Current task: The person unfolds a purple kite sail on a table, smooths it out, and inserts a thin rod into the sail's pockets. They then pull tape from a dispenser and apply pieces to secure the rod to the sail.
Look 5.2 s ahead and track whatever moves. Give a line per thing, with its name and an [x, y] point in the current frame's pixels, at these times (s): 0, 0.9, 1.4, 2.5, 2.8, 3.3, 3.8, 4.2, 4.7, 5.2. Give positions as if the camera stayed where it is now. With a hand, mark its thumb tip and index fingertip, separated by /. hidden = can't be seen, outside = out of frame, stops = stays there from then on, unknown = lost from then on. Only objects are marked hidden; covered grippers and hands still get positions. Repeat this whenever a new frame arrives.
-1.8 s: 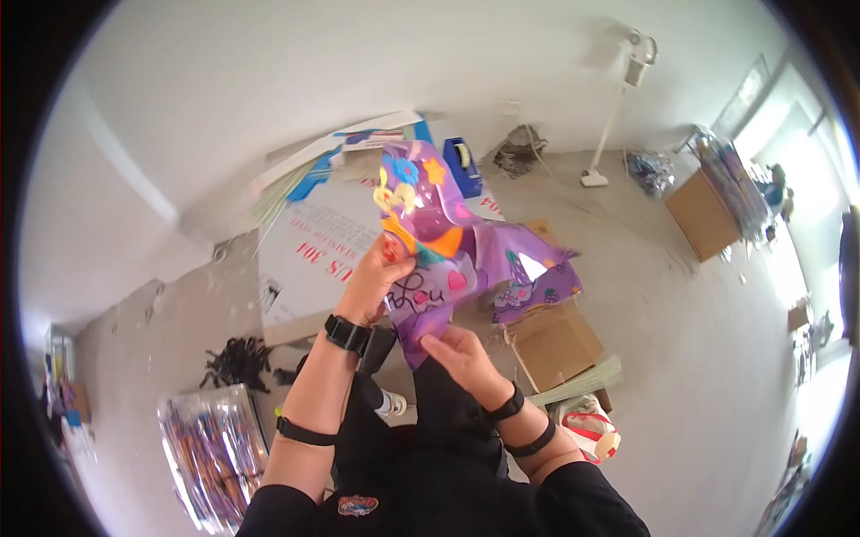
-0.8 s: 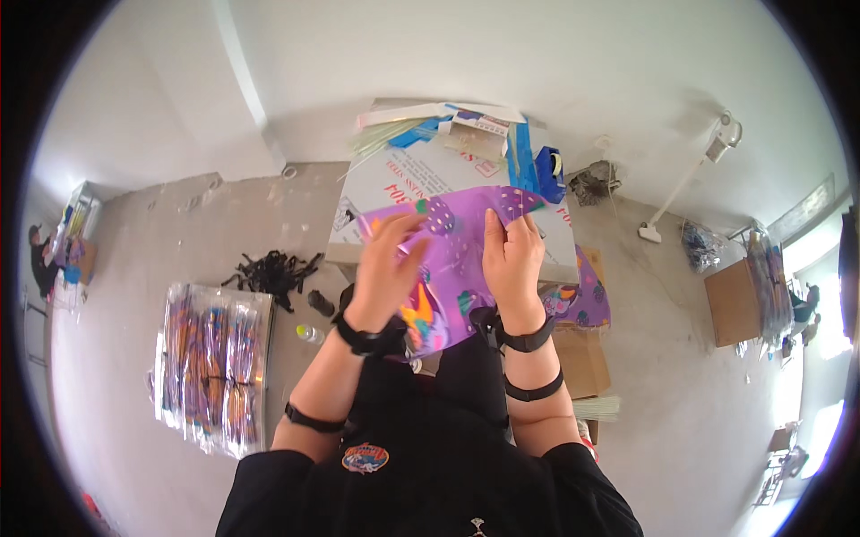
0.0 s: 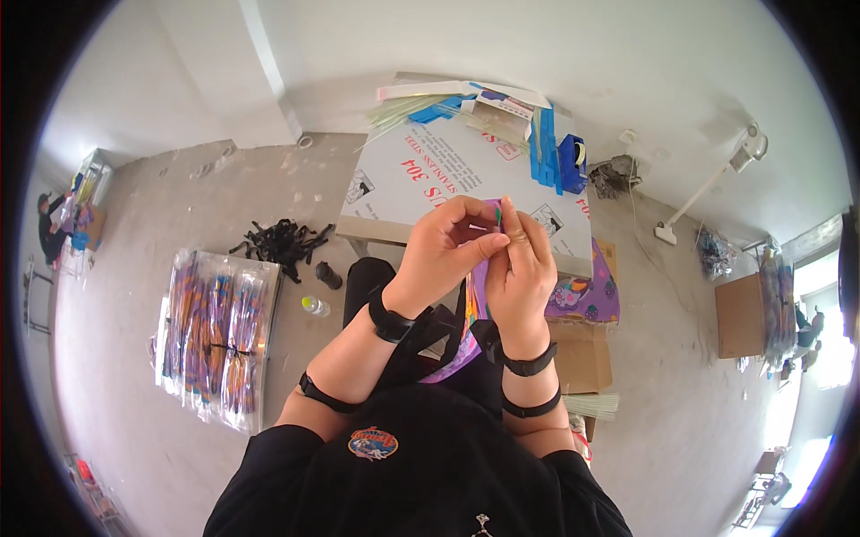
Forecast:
purple printed kite sail: [474, 289] [465, 296] [460, 294] [465, 231] [457, 203] [464, 204] [445, 219] stops
left hand: [497, 232]/[490, 220] [484, 227]/[483, 224] [478, 224]/[475, 222] [301, 180]/[301, 182] [346, 120]/[343, 99] [454, 238]/[447, 210] [423, 228]/[444, 205] [438, 251]/[439, 216] [440, 233]/[438, 213] [439, 238]/[434, 216]
right hand: [500, 237]/[508, 199] [488, 242]/[490, 223] [489, 233]/[491, 220] [618, 274]/[618, 271] [577, 279]/[586, 275] [494, 281]/[498, 270] [524, 273]/[526, 265] [476, 264]/[481, 240] [463, 276]/[474, 253] [456, 252]/[467, 229]

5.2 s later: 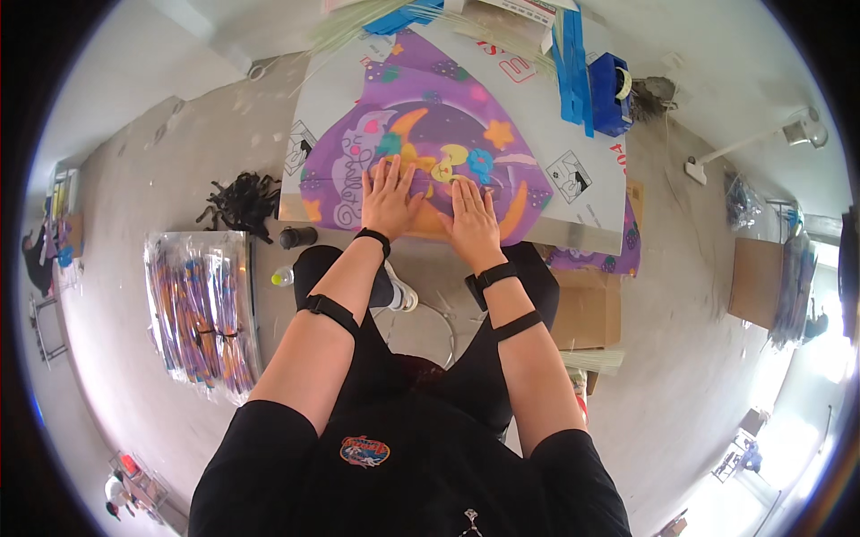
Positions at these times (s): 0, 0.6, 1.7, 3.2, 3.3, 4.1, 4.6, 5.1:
right hand: [442, 215]/[458, 182] [520, 194]/[543, 177] [493, 176]/[514, 152] [510, 173]/[530, 153] [509, 168]/[530, 148] [481, 165]/[500, 142] unknown

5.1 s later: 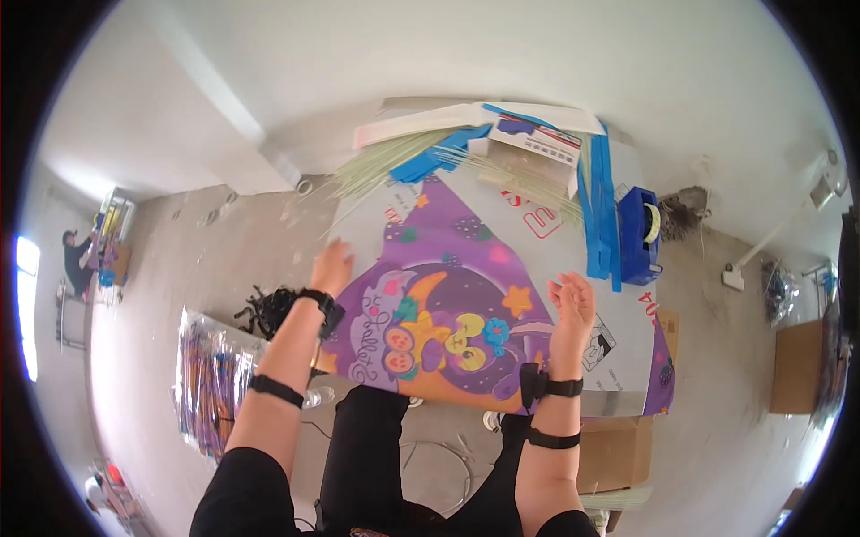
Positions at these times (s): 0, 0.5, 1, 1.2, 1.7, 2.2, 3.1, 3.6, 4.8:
thin pale kite rod: hidden hidden hidden [517, 272] [570, 294] [568, 293] [546, 296] [535, 287] [497, 323]
left hand: [350, 258]/[348, 246] [326, 222]/[326, 223] [355, 364]/[354, 358] [455, 389]/[452, 385] [552, 182]/[560, 179] [549, 174]/[556, 170] [554, 178]/[556, 179] [556, 168]/[560, 169] [472, 324]/[478, 319]
right hand: [568, 287]/[569, 274] [551, 293]/[552, 282] [506, 299]/[502, 290] [511, 303]/[503, 290] [567, 295]/[559, 286] [565, 294]/[556, 286] [545, 299]/[538, 287] [528, 306]/[522, 293] [600, 308]/[594, 302]

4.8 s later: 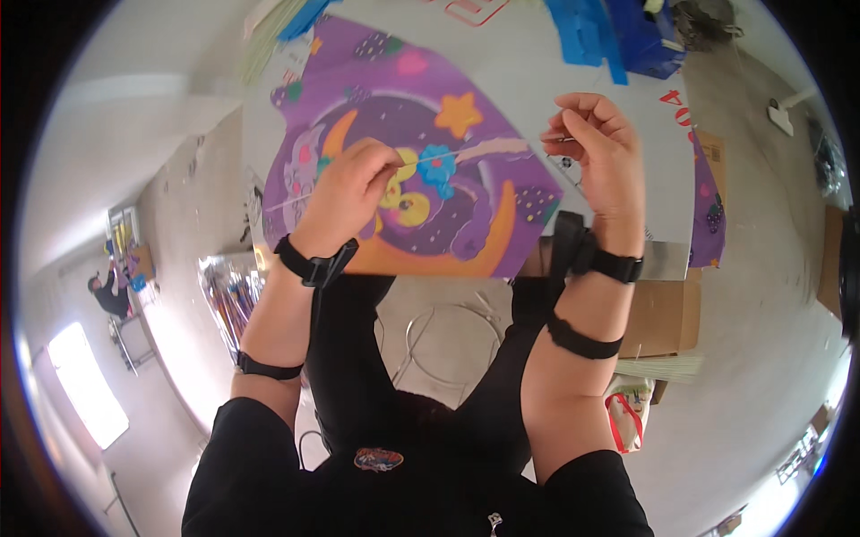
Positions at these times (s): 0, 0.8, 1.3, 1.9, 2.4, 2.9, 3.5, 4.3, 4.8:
thin pale kite rod: [410, 162] [402, 207] [416, 204] [418, 203] [420, 202] [404, 207] stops
left hand: [388, 172]/[392, 164] [408, 211]/[409, 194] [407, 214]/[401, 202] [408, 213]/[402, 203] [412, 212]/[405, 201] [402, 213]/[395, 200] [407, 212]/[401, 202] [418, 209]/[412, 202] [411, 215]/[405, 201]
right hand: [578, 108]/[568, 100] [547, 203]/[550, 197] [585, 203]/[589, 192] [577, 199]/[579, 192] [581, 198]/[585, 191] [580, 193]/[586, 185] [570, 197]/[574, 190] [572, 196]/[576, 191] [593, 171]/[598, 158]

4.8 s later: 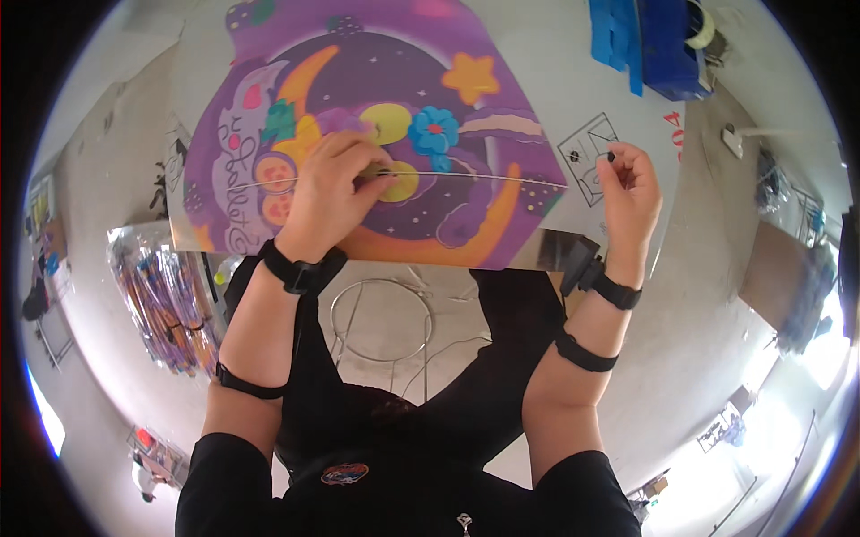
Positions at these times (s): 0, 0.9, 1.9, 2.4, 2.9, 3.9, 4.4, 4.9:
thin pale kite rod: hidden outside [192, 17] [483, 213] [603, 197] [618, 202] [630, 210] [634, 225]
strip of clear tape: hidden hidden hidden [666, 53] [666, 53] [666, 53] [671, 178] [624, 282]
left hand: [385, 182]/[383, 165] [208, 2]/[205, 2] [136, 121]/[139, 118] [407, 341]/[419, 326] [485, 344]/[491, 337] [523, 346]/[524, 343] [543, 330]/[543, 327] [558, 319]/[559, 315]
right hand: [594, 167]/[603, 156] [594, 104]/[603, 89] [656, 102]/[685, 102] [660, 68]/[668, 63] [665, 54]/[666, 64] [667, 59]/[666, 67] [627, 257]/[624, 262] [538, 367]/[533, 365]

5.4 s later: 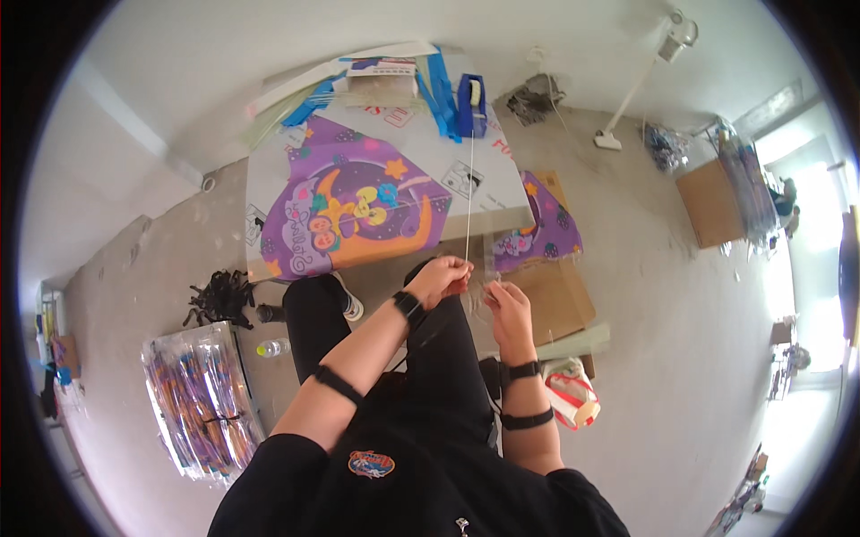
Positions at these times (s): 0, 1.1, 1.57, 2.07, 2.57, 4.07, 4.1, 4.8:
thin pale kite rod: [470, 181] [262, 130] hidden hidden hidden hidden hidden hidden
strip of clear tape: [484, 195] [498, 210] [501, 205] [495, 216] [441, 186] [378, 220] stops
left hand: [467, 267]/[471, 269] [251, 165]/[249, 167] [472, 124]/[474, 134] [487, 136]/[485, 138] [351, 101]/[348, 99] [283, 240]/[282, 240] [284, 240]/[282, 240] [280, 246]/[276, 244]
right hand: [493, 284]/[492, 286] [526, 317]/[527, 318] [527, 310]/[528, 313] [504, 323]/[508, 322] [527, 285]/[528, 285] [492, 196]/[492, 196] [492, 195]/[492, 195] [485, 199]/[486, 192]

